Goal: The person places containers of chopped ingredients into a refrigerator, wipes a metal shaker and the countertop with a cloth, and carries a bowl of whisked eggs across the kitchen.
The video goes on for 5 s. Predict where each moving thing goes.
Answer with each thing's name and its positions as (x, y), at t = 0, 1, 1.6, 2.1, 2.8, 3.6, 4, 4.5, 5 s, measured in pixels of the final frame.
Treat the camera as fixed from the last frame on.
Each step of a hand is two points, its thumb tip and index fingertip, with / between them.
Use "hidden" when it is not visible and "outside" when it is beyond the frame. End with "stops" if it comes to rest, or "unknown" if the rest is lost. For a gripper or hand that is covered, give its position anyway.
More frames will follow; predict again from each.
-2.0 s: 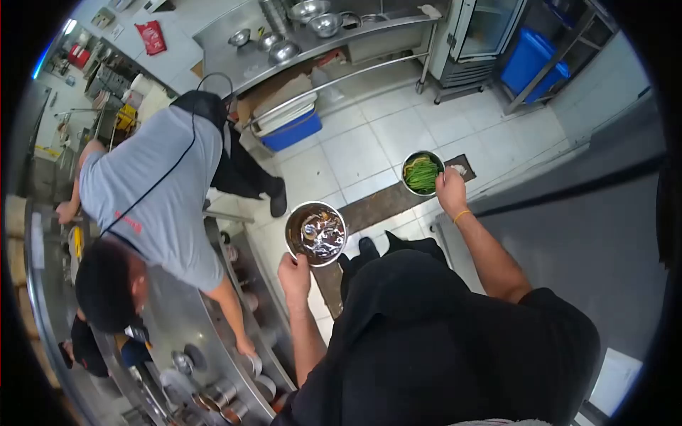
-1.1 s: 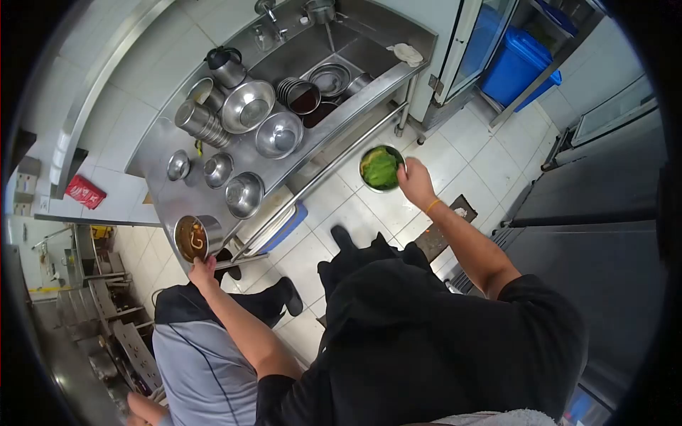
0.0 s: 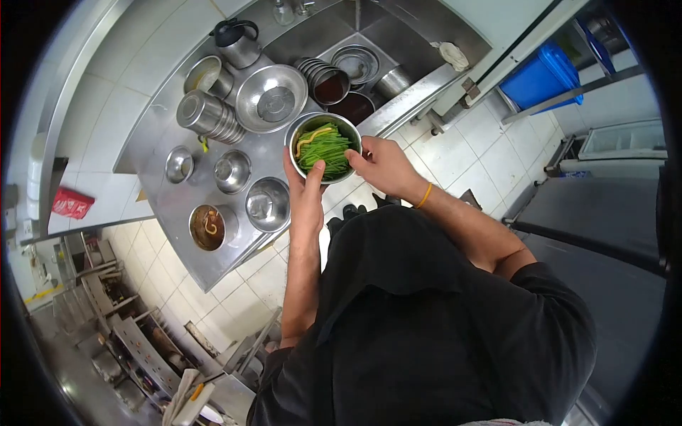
round steel container: (324, 148) (324, 163) (277, 170) (312, 140) (357, 64) (380, 19) (389, 40) (382, 51) (380, 53)
bunch of cut green beans: (324, 150) (323, 166) (276, 172) (314, 139) (359, 65) (378, 21) (386, 38) (383, 51) (380, 54)
thin yellow vegetable strip: (312, 135) (317, 143) (250, 52) hidden hidden hidden hidden hidden hidden
small off-white cloth: (453, 55) (453, 55) (453, 55) (453, 55) (447, 51) (433, 13) (427, 25) (420, 41) (417, 36)
left hand: (318, 163)/(292, 147) (319, 180)/(294, 158) (273, 188)/(255, 173) (300, 146)/(302, 144) (344, 59)/(344, 70) (367, 10)/(364, 18) (373, 27)/(373, 36) (369, 40)/(364, 50) (364, 44)/(362, 54)
right hand: (352, 154)/(358, 155) (324, 144)/(322, 138) (255, 46)/(264, 42) (280, 47)/(281, 47) (449, 57)/(452, 49) outside (390, 12)/(384, 8) (407, 34)/(403, 34) (406, 25)/(404, 25)

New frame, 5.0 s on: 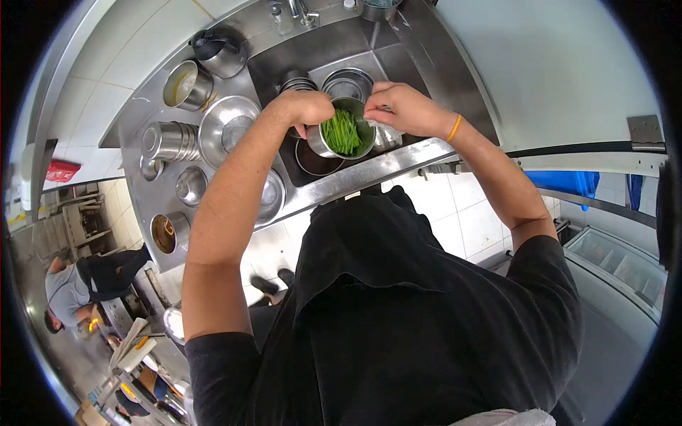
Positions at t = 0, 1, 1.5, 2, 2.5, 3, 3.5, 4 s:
round steel container: (342, 129) (352, 107) (349, 101) (345, 109) (344, 109) (342, 109) (344, 116) (351, 119)
bunch of cut green beans: (341, 131) (351, 104) (337, 94) (334, 100) (341, 111) (340, 108) (344, 119) (350, 125)
small off-white cloth: (385, 132) (442, 146) (453, 140) stops
left hand: (324, 116)/(323, 124) (327, 111)/(309, 86) (328, 107)/(303, 85) (326, 109)/(299, 95) (324, 104)/(298, 94) (316, 107)/(292, 96) (322, 110)/(292, 99) (327, 112)/(297, 102)
right hand: (373, 116)/(374, 112) (437, 120)/(440, 111) (354, 112)/(354, 91) (350, 119)/(346, 107) (356, 101)/(350, 92) (349, 80)/(342, 59) (339, 85)/(323, 56) (350, 98)/(319, 57)

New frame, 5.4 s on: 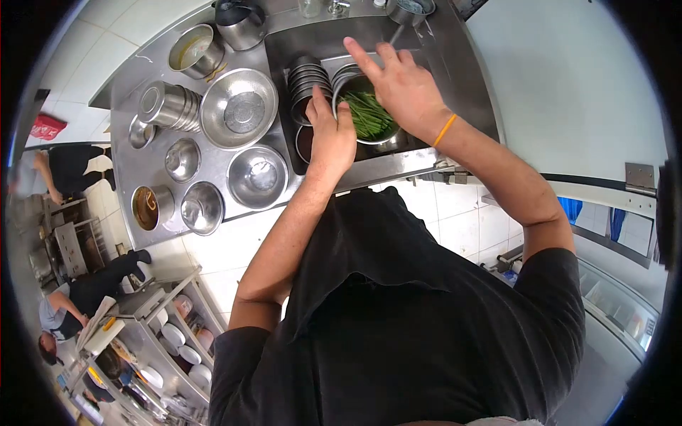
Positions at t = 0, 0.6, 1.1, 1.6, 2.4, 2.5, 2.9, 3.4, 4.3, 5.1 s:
round steel container: (367, 110) (267, 125) (261, 131) (263, 126) (267, 275) (279, 298) (284, 340) (167, 287) (134, 230) (133, 231)
round steel container: (156, 103) (156, 103) (156, 103) (156, 103) (156, 103) (156, 103) (156, 103) (156, 103) (124, 102) (346, 88)
bunch of cut green beans: (367, 114) (274, 124) (267, 130) (267, 124) (271, 270) (283, 295) (287, 338) (169, 286) (136, 230) (136, 229)
left hand: (343, 103)/(313, 88) (233, 131)/(253, 123) (239, 143)/(242, 139) (242, 139)/(250, 134) (261, 292)/(250, 291) (275, 311)/(265, 311) (280, 351)/(274, 351) (164, 305)/(166, 292) (127, 246)/(130, 252) (184, 269)/(191, 270)
right hand: (386, 80)/(355, 41) (369, 59)/(368, 39) (338, 39)/(337, 17) (322, 33)/(324, 37) (349, 70)/(345, 68) (341, 95)/(338, 86) (306, 141)/(311, 119) (167, 113)/(177, 77) (107, 127)/(115, 80) (326, 91)/(362, 56)

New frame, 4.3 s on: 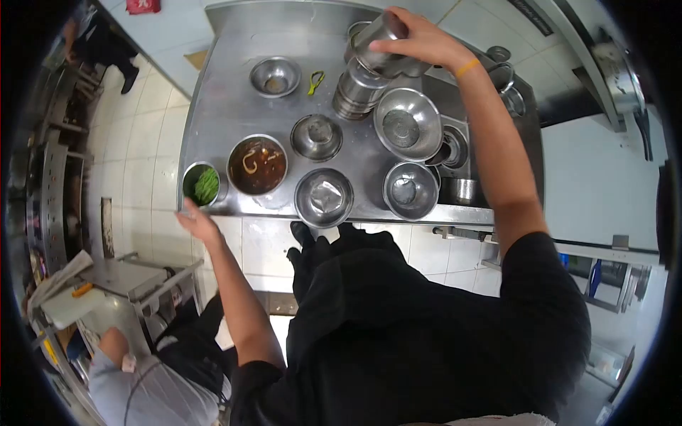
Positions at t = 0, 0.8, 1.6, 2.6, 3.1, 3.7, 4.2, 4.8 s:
round steel container: (204, 184) (202, 185) (202, 185) (202, 188) (161, 178) (169, 147) (223, 90) (485, 132)
round steel container: (382, 43) (512, 160) (484, 144) (204, 259) (198, 199) (211, 175) (232, 169) (222, 319)
bunch of cut green beans: (206, 185) (207, 185) (207, 185) (205, 190) (176, 194) (206, 179) (231, 170) (211, 324)
left hand: (188, 201)/(176, 211) (234, 259)/(234, 262) (306, 234)/(300, 225) (185, 274)/(192, 262) (190, 218)/(189, 206) (206, 198)/(194, 179) (228, 194)/(211, 175) (231, 335)/(222, 317)
right hand: (382, 49)/(394, 18) (519, 161)/(529, 148) (512, 143)/(489, 131) (205, 168)/(205, 161) (194, 166)/(196, 161) (209, 131)/(221, 135) (249, 97)/(243, 96) (481, 143)/(479, 141)

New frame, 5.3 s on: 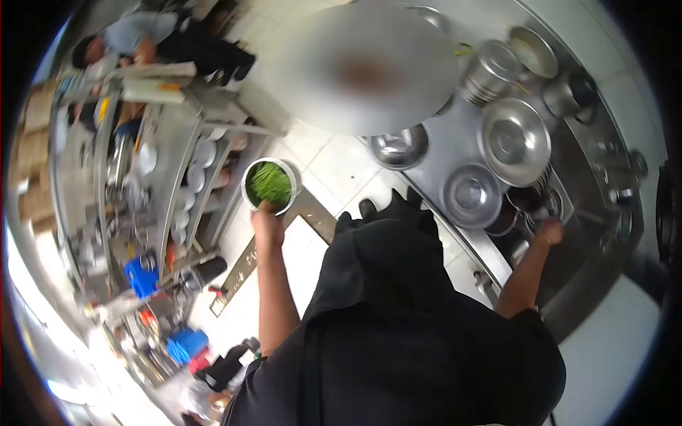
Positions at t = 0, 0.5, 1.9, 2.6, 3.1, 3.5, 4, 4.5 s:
round steel container: (271, 185) (270, 243) (224, 344) (180, 332) (181, 352) (172, 345) (168, 346) (165, 346)
bunch of cut green beans: (271, 183) (265, 248) (221, 347) (179, 335) (179, 354) (171, 347) (167, 347) (164, 347)
left hand: (268, 202)/(263, 189) (261, 267)/(248, 251) (223, 348)/(226, 347) (223, 344)/(226, 343) (222, 350)/(226, 350) (208, 351)/(212, 350) (201, 352)/(205, 353) (197, 354)/(201, 354)
right hand: (547, 216)/(548, 218) (234, 272)/(222, 266) (208, 347)/(207, 346) (177, 337)/(175, 334) (176, 353)/(174, 351) (169, 349)/(168, 347) (165, 347)/(164, 346) (162, 349)/(161, 347)

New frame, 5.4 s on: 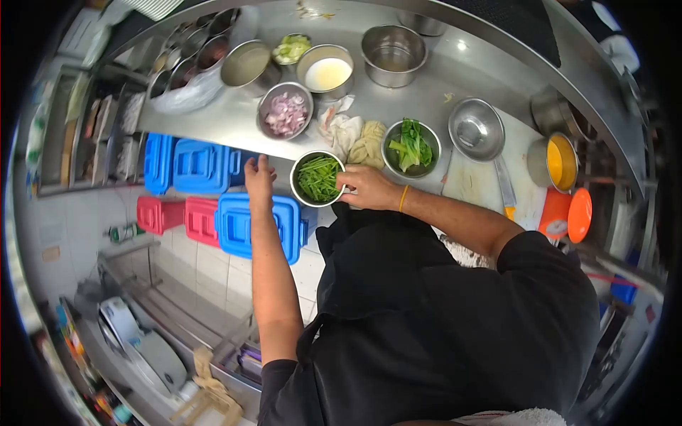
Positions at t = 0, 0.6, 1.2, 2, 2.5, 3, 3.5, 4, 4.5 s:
round steel container: (318, 178) (299, 136) (292, 130) (297, 133) (300, 136) (299, 138) (267, 150) (256, 163) (243, 167)
bunch of cut green beans: (318, 179) (298, 136) (292, 131) hidden hidden hidden hidden hidden hidden
steel bowl of sliced red onion: (285, 111) (235, 129) (221, 115) stops
steel container of pale green vegetable chunks: (292, 51) (292, 51) (298, 53) (275, 125) (277, 130) (276, 132) (241, 154) (230, 168) (216, 176)
empty shallow steel bowl: (476, 129) (476, 129) (476, 129) (476, 129) (476, 129) (476, 129) (477, 101) (400, 52) (366, 51)
left hand: (262, 157)/(255, 159) (225, 148)/(228, 144) (216, 134)/(220, 135) (223, 138)/(233, 140) (258, 132)/(265, 130) (265, 142)/(265, 133) (227, 164)/(229, 154) (217, 179)/(218, 171) (202, 188)/(204, 178)
right hand: (342, 198)/(344, 189) (307, 150)/(303, 143) (312, 43)/(320, 42) (291, 117)/(300, 116) (376, 134)/(385, 143) (426, 85)/(435, 86) (487, 118)/(487, 121) (419, 64)/(426, 65) (313, 94)/(316, 93)

